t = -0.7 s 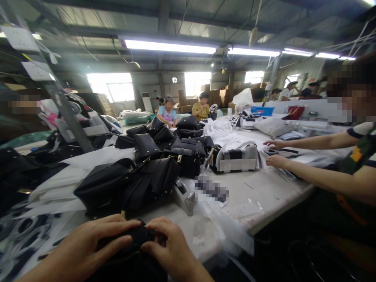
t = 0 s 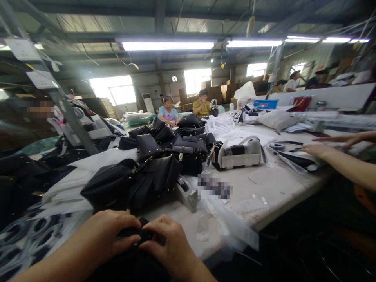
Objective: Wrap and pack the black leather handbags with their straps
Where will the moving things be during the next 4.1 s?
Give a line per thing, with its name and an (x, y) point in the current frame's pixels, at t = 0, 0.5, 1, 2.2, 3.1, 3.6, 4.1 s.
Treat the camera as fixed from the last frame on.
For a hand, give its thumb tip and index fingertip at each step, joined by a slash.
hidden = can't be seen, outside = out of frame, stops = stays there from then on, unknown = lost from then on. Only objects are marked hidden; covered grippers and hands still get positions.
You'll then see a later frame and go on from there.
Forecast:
black leather handbag: (130, 259) (135, 264) (131, 266) (132, 265) (118, 265) (117, 268) (116, 269)
black leather strap: (141, 233) (142, 233) (145, 232) (145, 235) (147, 246) (152, 247) (156, 248)
left hand: (136, 235)/(141, 231) (137, 236)/(143, 228) (142, 237)/(148, 231) (137, 241)/(142, 240) (137, 258)/(140, 253) (135, 259)/(138, 253) (135, 259)/(137, 254)
right hand: (140, 251)/(140, 231) (144, 243)/(143, 226) (141, 245)/(147, 218) (147, 254)/(150, 239) (159, 251)/(157, 250) (175, 243)/(172, 242) (187, 241)/(181, 239)

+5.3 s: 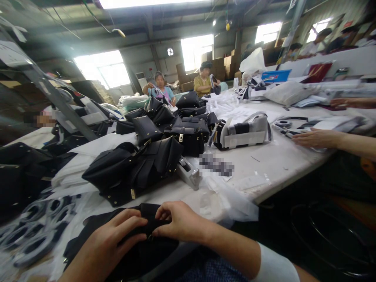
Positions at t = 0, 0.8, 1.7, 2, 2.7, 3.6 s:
black leather handbag: (129, 241) (129, 258) (126, 258) (126, 256) (125, 252) (128, 248)
black leather strap: (150, 223) (140, 244) (140, 242) (139, 243) (142, 242) (143, 235)
left hand: (145, 234)/(146, 225) (131, 245)/(126, 253) (138, 248)/(134, 245) (138, 251)/(135, 246) (144, 248)/(143, 244) (139, 224)/(146, 221)
right hand: (154, 238)/(155, 222) (139, 253)/(149, 239) (145, 247)/(152, 237) (144, 247)/(153, 236) (146, 248)/(154, 236) (146, 252)/(148, 226)

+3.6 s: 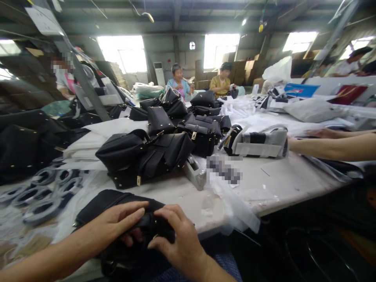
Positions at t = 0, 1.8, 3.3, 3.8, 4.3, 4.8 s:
black leather handbag: (129, 231) (108, 223) (118, 217) (79, 228) (83, 219) (81, 226)
black leather strap: (148, 223) (161, 241) (173, 187) (79, 200) (81, 197) (44, 189)
left hand: (147, 212)/(150, 210) outside (94, 227)/(96, 212) (42, 221)/(45, 207) (53, 213)/(60, 197) (71, 193)/(77, 181)
right hand: (149, 240)/(154, 216) (131, 276)/(106, 263) (106, 196)/(121, 192) (78, 199)/(95, 197) (83, 197)/(103, 196) (48, 204)/(42, 178)

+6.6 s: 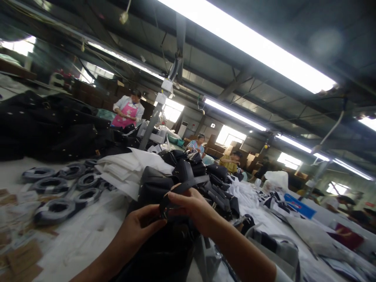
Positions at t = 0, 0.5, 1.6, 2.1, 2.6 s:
black leather handbag: (160, 252) (158, 250) (152, 259) (152, 257) (151, 250)
black leather strap: (179, 190) (187, 198) (189, 197) (169, 174) (154, 171)
left hand: (167, 220)/(168, 209) (164, 218)/(166, 218) (162, 217)/(160, 219) (156, 233)/(161, 219) (159, 228)/(159, 217)
right hand: (170, 191)/(168, 194) (184, 195)/(178, 201) (162, 215)/(157, 216) (161, 195)/(157, 185) (152, 182)/(136, 181)

